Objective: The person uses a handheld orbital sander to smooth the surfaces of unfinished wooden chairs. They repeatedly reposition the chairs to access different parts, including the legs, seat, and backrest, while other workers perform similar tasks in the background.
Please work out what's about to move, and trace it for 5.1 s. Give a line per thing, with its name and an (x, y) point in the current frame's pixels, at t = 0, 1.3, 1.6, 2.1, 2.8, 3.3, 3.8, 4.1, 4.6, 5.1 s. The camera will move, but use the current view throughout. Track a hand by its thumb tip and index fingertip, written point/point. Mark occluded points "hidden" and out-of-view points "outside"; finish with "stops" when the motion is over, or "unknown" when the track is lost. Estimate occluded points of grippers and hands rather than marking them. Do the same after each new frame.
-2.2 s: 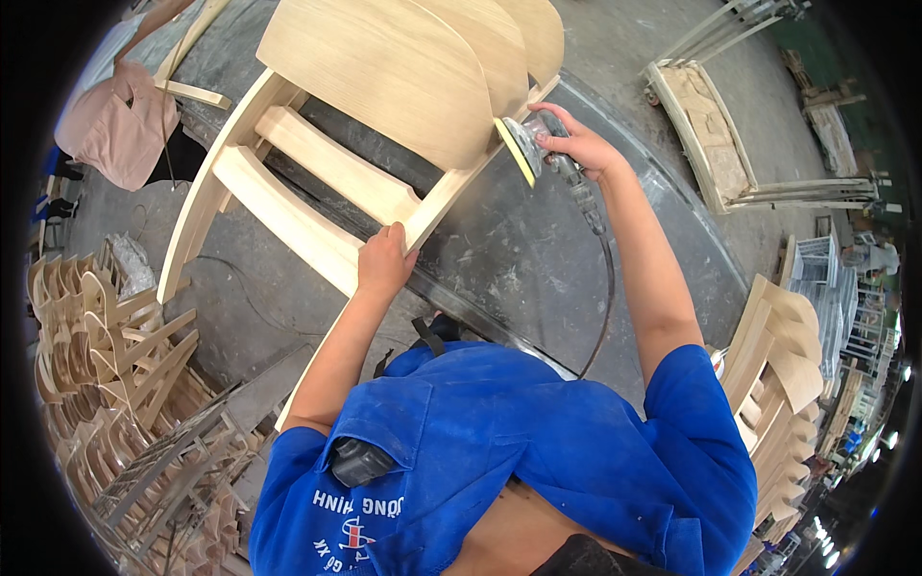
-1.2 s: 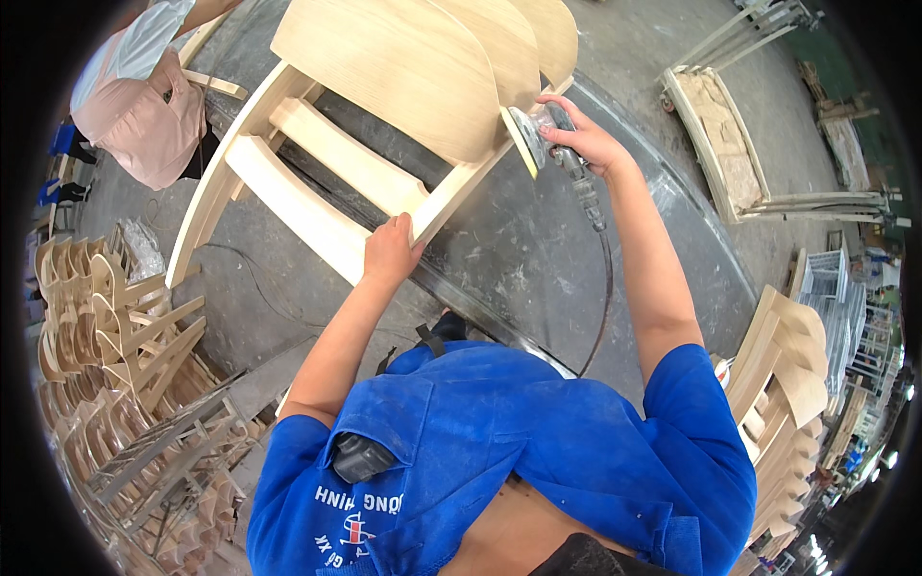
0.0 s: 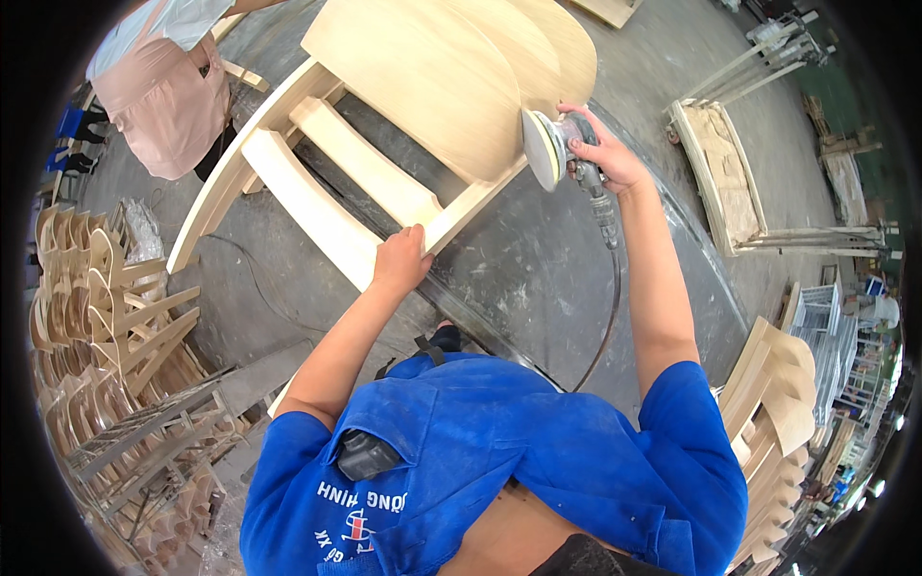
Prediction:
orbital sander with yellow pad: (558, 147) (553, 154) (556, 165) (571, 144) (541, 64) (546, 60) (480, 0) (511, 33) (576, 193) (640, 384)
left hand: (428, 257)/(416, 240) (429, 256)/(416, 239) (428, 255)/(415, 239) (428, 257)/(416, 241) (433, 260)/(423, 244) (437, 262)/(427, 245) (437, 261)/(428, 244) (437, 262)/(427, 245) (429, 256)/(417, 239) (453, 266)/(449, 227)
right hand: (567, 143)/(559, 110) (558, 151)/(557, 123) (561, 162)/(560, 130) (584, 138)/(579, 105) (554, 60)/(552, 35) (560, 57)/(544, 25) outside (525, 34)/(513, 3) (588, 200)/(598, 147) (636, 384)/(660, 370)

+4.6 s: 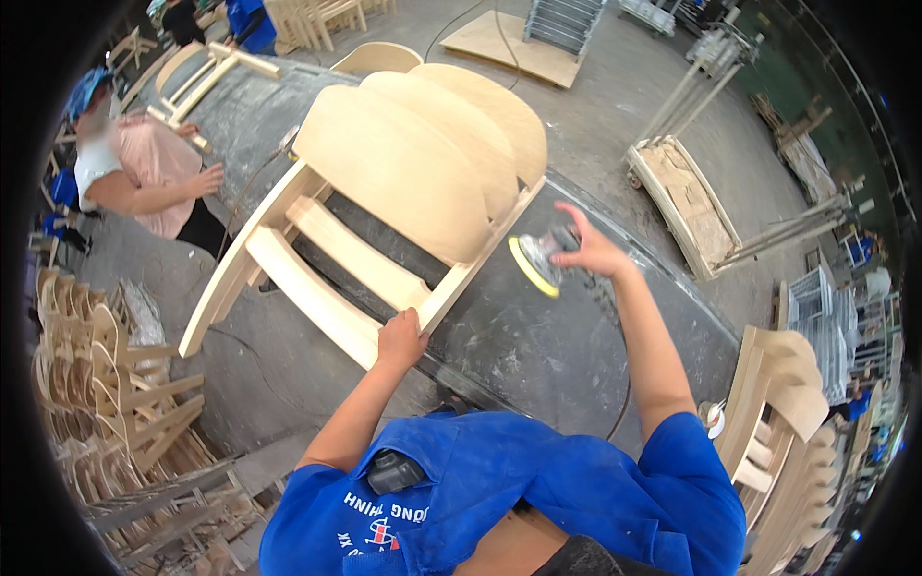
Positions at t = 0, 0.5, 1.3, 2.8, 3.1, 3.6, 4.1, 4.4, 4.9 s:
orbital sander with yellow pad: (542, 259) (642, 420) (657, 445) stops
wooden chair frame with curved backrest: (771, 418) (771, 418) (771, 418) (762, 447) (764, 464) (770, 474) (754, 384) (710, 321) (662, 316)
left hand: (424, 335)/(412, 321) (447, 341)/(438, 307) (556, 387)/(571, 370) (581, 391)/(581, 373) (578, 388)/(579, 370) (617, 366)/(620, 352) (600, 278)/(604, 273) (544, 332)/(551, 329) (545, 338)/(531, 341)
right hand: (554, 263)/(555, 214) (638, 420)/(658, 402) (638, 447)/(666, 441) (736, 467)/(731, 464) (732, 481)/(726, 479) (736, 494)/(734, 493) (738, 460)/(749, 453) (732, 431)/(746, 425) (718, 395)/(735, 382)

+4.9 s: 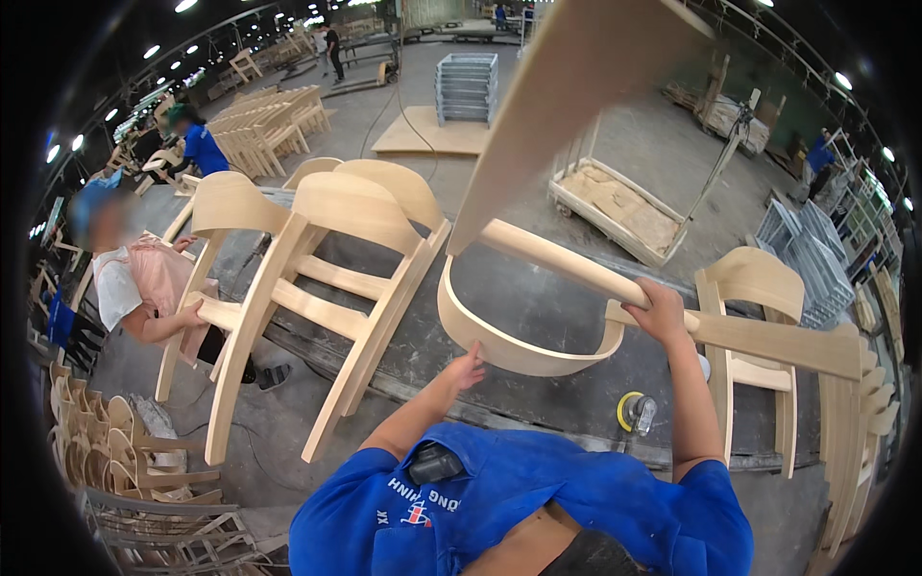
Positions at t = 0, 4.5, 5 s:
orbital sander with yellow pad: (635, 413) (589, 371) (520, 354)
right hand: (625, 305)/(636, 286) (591, 385)/(592, 352) (529, 371)/(510, 341)

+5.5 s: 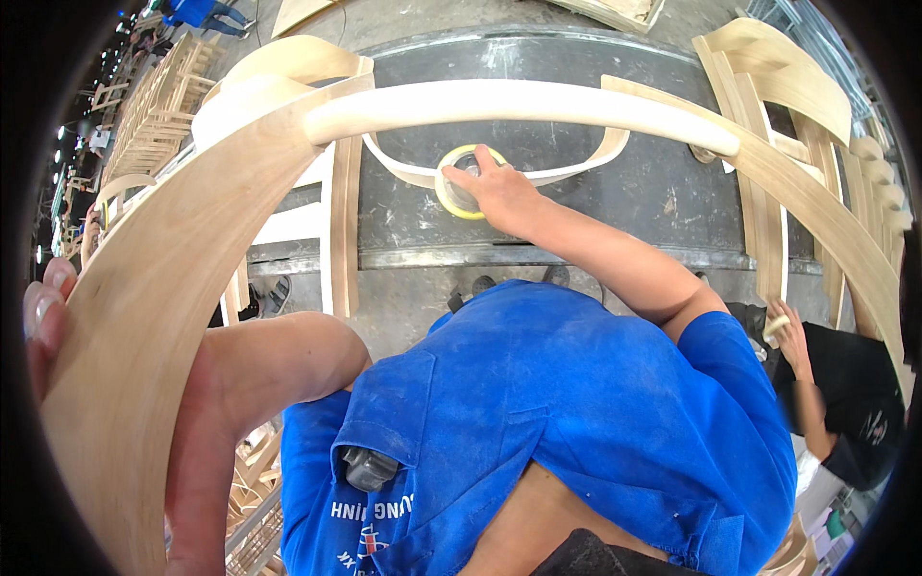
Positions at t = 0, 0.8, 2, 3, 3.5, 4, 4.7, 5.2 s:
orbital sander with yellow pad: (468, 181) (445, 182) (364, 165) (450, 185) (506, 183) (603, 158) (667, 212) (659, 207)
wooden chair frame with curved backrest: (511, 104) (511, 112) (532, 109) (563, 103) (561, 98) (577, 88) (631, 54) (649, 43)
right hand: (485, 192)/(448, 172) (460, 194)/(418, 179) (355, 142)/(356, 133) (452, 205)/(409, 181) (512, 203)/(486, 170) (608, 172)/(615, 131) (669, 216)/(684, 191) (653, 212)/(674, 186)

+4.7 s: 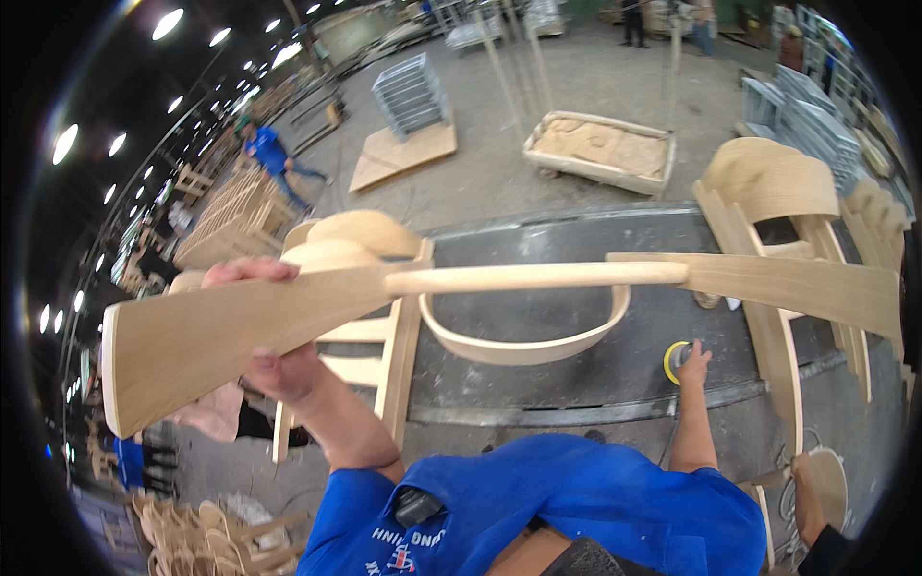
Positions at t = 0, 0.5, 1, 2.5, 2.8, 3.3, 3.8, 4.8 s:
wooden chair frame with curved backrest: (533, 276) (540, 268) (490, 274) (355, 227) (380, 200) (511, 221) (406, 262) (407, 251)
left hand: (260, 354)/(226, 257) (281, 288)/(253, 207) (336, 263)/(291, 179) (293, 376)/(275, 362) (211, 374)/(181, 375) (412, 291)/(355, 272) (335, 197)/(276, 179) (311, 246)/(251, 222)
right hand: (684, 366)/(696, 338) (670, 366)/(686, 337) (585, 308)/(587, 262) (553, 136)/(571, 102) (543, 133)/(548, 115) (554, 204)/(539, 201) (576, 221)/(570, 222) (657, 195)/(707, 143)

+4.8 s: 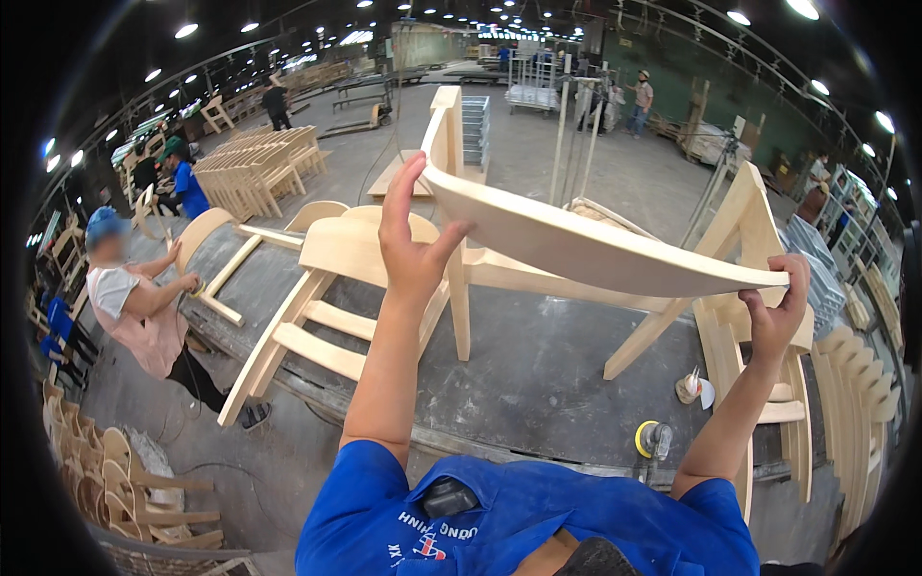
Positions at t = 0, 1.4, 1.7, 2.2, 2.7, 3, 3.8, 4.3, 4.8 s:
orbital sander with yellow pad: (653, 439) (653, 439) (653, 439) (653, 439) hidden hidden (655, 434) (703, 410) (832, 244)
wooden chair frame with curved backrest: (583, 266) (568, 243) (592, 243) (640, 256) (649, 268) (658, 279) (638, 254) (634, 265) (639, 279)
left hand: (468, 220)/(421, 162) (494, 162)/(457, 119) (532, 154)/(505, 116) (489, 148)/(456, 122) (449, 170)/(419, 137) (341, 154)/(388, 168) (569, 103)/(522, 131) (531, 82)/(513, 117) (526, 105)/(511, 135)
right hand: (736, 292)/(773, 270) (741, 235)/(761, 221) (730, 219)/(755, 199) (712, 241)/(763, 216) (701, 260)/(740, 225) (710, 275)/(743, 230) (629, 439)/(652, 415) (679, 421)/(699, 397) (807, 215)/(810, 165)

